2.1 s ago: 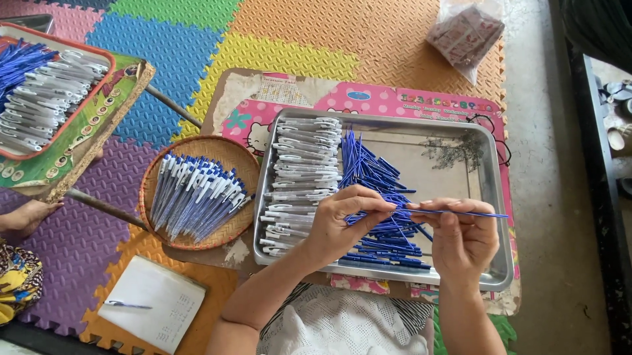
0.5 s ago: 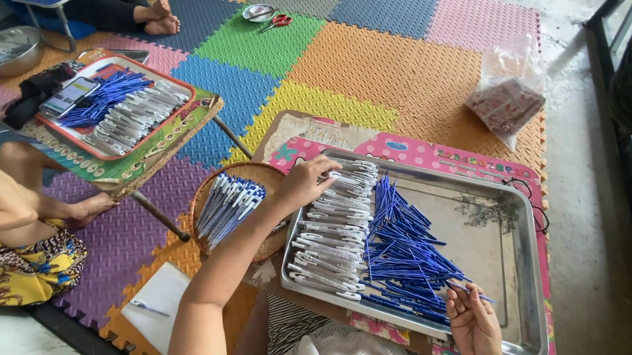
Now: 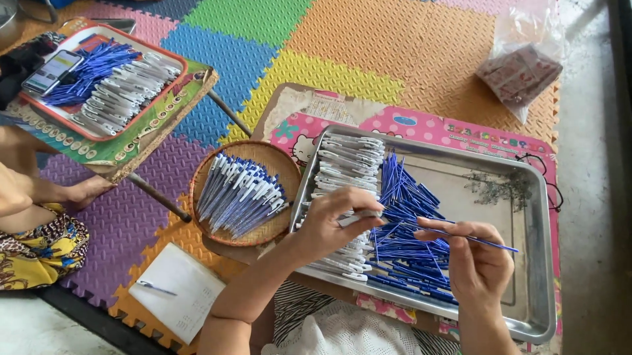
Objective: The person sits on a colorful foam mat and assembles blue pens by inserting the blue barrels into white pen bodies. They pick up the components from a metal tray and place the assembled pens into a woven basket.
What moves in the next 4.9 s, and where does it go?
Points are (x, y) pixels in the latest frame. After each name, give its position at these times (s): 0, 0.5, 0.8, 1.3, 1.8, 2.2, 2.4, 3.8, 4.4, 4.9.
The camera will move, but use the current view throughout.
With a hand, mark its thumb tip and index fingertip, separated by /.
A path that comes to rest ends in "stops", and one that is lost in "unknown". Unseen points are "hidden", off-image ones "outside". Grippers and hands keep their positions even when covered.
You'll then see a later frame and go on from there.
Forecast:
thin blue pen refill: (464, 237) (441, 239) (434, 243) hidden hidden hidden hidden hidden hidden hidden
white pen body: (357, 217) (376, 234) (394, 244) (396, 258) (388, 267) (393, 283) (395, 286) hidden (375, 273) (376, 277)
left hand: (380, 226)/(379, 210) (390, 242)/(398, 227) (400, 253)/(402, 245) (394, 269)/(401, 263) (383, 275)/(391, 273) (385, 288)/(394, 293) (388, 292)/(395, 297) (121, 329)/(146, 314) (380, 287)/(383, 275) (389, 289)/(387, 286)
right hand: (454, 238)/(449, 230) (432, 241)/(424, 235) (424, 244)/(413, 240) (424, 254)/(452, 214) (424, 264)/(420, 244) (452, 291)/(447, 276) (449, 290)/(446, 272) (446, 224)/(446, 220) (406, 290)/(399, 282) (410, 287)/(401, 281)

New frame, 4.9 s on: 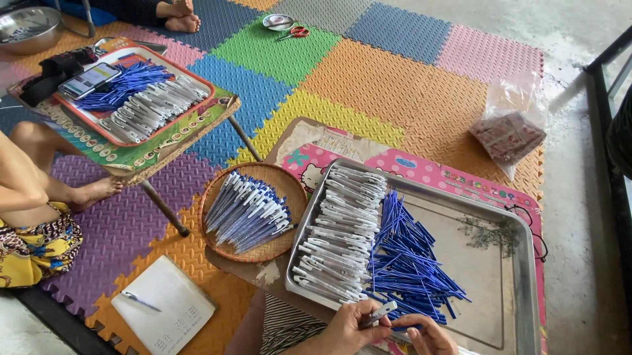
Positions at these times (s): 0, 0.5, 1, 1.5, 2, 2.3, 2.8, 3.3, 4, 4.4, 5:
white pen body: (378, 314) (385, 326) (402, 340) (444, 282) (449, 279) (448, 277) (426, 257) (341, 214) (360, 262) (417, 296) (227, 177)
short blue pen barrel: (403, 328) (417, 323) (433, 334) (467, 264) (467, 263) (467, 261) (444, 242) (349, 206) (403, 256) (438, 289) hidden
left hand: (390, 326)/(388, 323) (390, 332)/(395, 332) (397, 350)/(410, 338) (433, 303)/(455, 296) (440, 300)/(459, 291) (438, 300)/(461, 292) (413, 278)/(436, 269) (336, 229)/(345, 224) (352, 268)/(366, 253) (399, 301)/(414, 284) (228, 186)/(226, 182)
right hand: (409, 328)/(399, 321) (430, 320)/(421, 315) (435, 337)/(427, 327) (471, 271)/(466, 248) (476, 260)/(460, 250) (470, 257)/(463, 251) (451, 237)/(436, 233) (327, 218)/(334, 186) (374, 248)/(349, 257) (401, 296)/(406, 278) (455, 312)/(464, 287)

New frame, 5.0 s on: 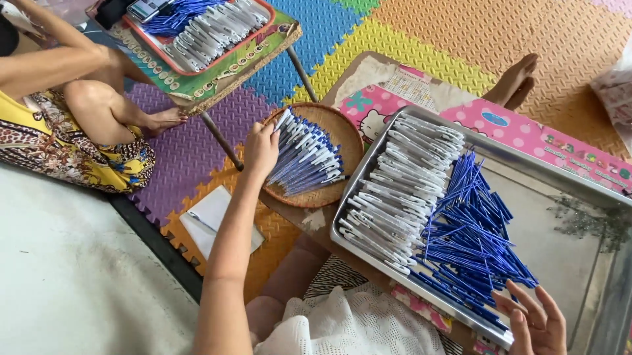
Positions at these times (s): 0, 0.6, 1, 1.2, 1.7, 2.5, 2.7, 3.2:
thin blue pen refill: hidden hidden hidden hidden (492, 258) (526, 321) (525, 320) (571, 304)
white pen body: hidden hidden hidden hidden hidden (430, 183) (430, 181) (452, 217)
left hand: (280, 134)/(278, 129) (296, 130)/(298, 117) (418, 175)/(431, 166) (420, 182)/(431, 173) (453, 257)/(461, 248) (420, 186)/(423, 192) (417, 186)/(433, 186) (453, 222)/(478, 208)
right hand: (516, 314)/(535, 289) (543, 289)/(522, 289) (482, 193)/(475, 183) (487, 195)/(483, 190) (508, 271)/(507, 263) (536, 325)/(525, 314) (534, 325)/(522, 313) (566, 310)/(558, 291)

